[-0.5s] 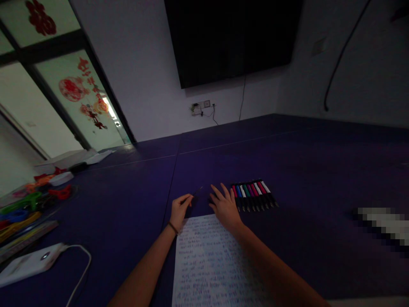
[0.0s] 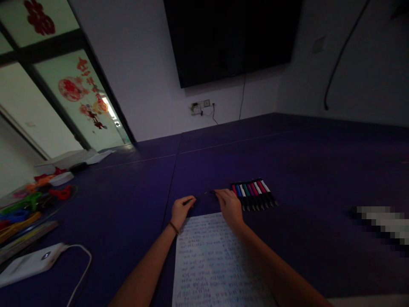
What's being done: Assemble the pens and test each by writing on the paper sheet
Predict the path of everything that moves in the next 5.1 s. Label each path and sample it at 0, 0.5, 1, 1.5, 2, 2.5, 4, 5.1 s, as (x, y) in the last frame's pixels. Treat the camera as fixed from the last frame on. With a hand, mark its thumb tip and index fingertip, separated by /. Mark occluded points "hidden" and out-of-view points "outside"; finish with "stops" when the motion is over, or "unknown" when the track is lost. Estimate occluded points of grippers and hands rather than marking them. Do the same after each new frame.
green pen barrel: (189, 202) (189, 203) (196, 207) (194, 205) (192, 202) (191, 202) (193, 203) (197, 206)
black pen grip and tip: (215, 194) (215, 194) (215, 194) (215, 193) (216, 193) (210, 197) (207, 200) (207, 203)
left hand: (195, 201)/(196, 200) (196, 202)/(197, 201) (204, 209)/(205, 204) (200, 205)/(201, 201) (196, 203)/(196, 199) (196, 203)/(196, 200) (199, 204)/(198, 200) (202, 207)/(203, 203)
right hand: (218, 195)/(212, 192) (218, 194)/(211, 192) (208, 204)/(203, 201) (215, 201)/(212, 197) (221, 194)/(214, 193) (216, 196)/(211, 197) (211, 197)/(210, 198) (211, 197)/(213, 205)

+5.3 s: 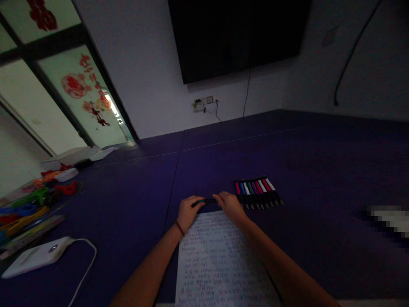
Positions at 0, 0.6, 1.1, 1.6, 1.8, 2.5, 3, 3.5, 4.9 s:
green pen barrel: (199, 202) (200, 201) (200, 205) (198, 201) (199, 202) (200, 206) (200, 203) (200, 204) (184, 201)
black pen grip and tip: (210, 200) (210, 199) (211, 203) (207, 200) (209, 200) (210, 205) (208, 202) (208, 202) (193, 219)
left hand: (204, 203)/(206, 199) (205, 203)/(207, 200) (207, 206)/(206, 201) (201, 200)/(202, 201) (204, 204)/(204, 198) (207, 207)/(206, 205) (204, 204)/(205, 204) (206, 205)/(206, 203) (183, 189)/(185, 201)
right hand: (214, 195)/(218, 205) (213, 195)/(214, 203) (213, 196)/(217, 208) (212, 197)/(213, 198) (213, 200)/(214, 201) (211, 200)/(212, 205) (211, 201)/(211, 206) (211, 200)/(211, 205) (210, 198)/(196, 215)

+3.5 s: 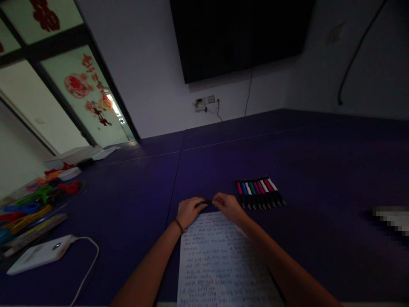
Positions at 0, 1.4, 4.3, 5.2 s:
green pen barrel: (201, 204) (185, 201) (228, 225) (227, 226)
black pen grip and tip: (210, 202) (194, 218) (217, 233) (216, 234)
left hand: (207, 205)/(208, 202) (184, 189)/(186, 200) unknown
right hand: (212, 200)/(213, 205) (211, 198)/(198, 215) (209, 229)/(213, 240) (210, 230)/(214, 240)

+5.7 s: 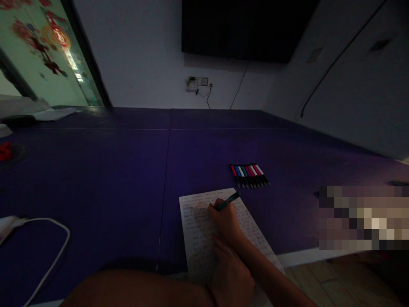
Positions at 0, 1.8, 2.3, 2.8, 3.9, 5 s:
green pen barrel: (228, 201) (229, 200) (237, 200) (225, 188) (228, 188) (225, 174)
black pen grip and tip: (217, 209) (218, 208) (226, 206) (230, 208) (232, 201) (227, 184)
left hand: (238, 262)/(228, 241) (238, 263)/(228, 241) (238, 259)/(228, 240) (212, 203)/(217, 205) (223, 181)/(219, 176) (227, 171)/(225, 166)
right hand: (211, 206)/(215, 214) (214, 205)/(217, 213) (215, 200)/(221, 211) (225, 192)/(219, 187) (228, 184)/(221, 180) (257, 201)/(247, 206)

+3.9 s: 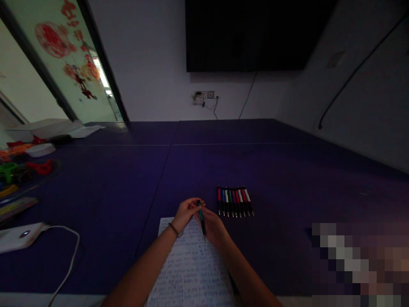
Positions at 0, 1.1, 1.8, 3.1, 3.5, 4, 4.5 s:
green pen barrel: (201, 216) (211, 197) (215, 197) stops
black pen grip and tip: (204, 229) (213, 207) (216, 209) stops
left hand: (202, 207)/(202, 200) (214, 193)/(214, 188) (213, 205)/(215, 193) (216, 205)/(218, 192) (216, 205)/(217, 192) (182, 249)/(183, 227) (169, 285)/(177, 264)
right hand: (202, 212)/(198, 207) (230, 232)/(224, 234) (247, 199)/(242, 193) (248, 198)/(242, 192) (248, 198)/(242, 191) (250, 255)/(243, 240) (217, 231)/(208, 223)

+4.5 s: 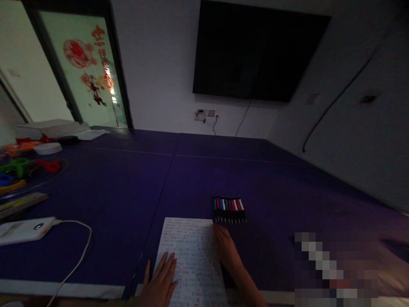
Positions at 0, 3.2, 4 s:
right hand: (216, 234)/(208, 227) (204, 276)/(200, 265) (204, 277)/(199, 265)

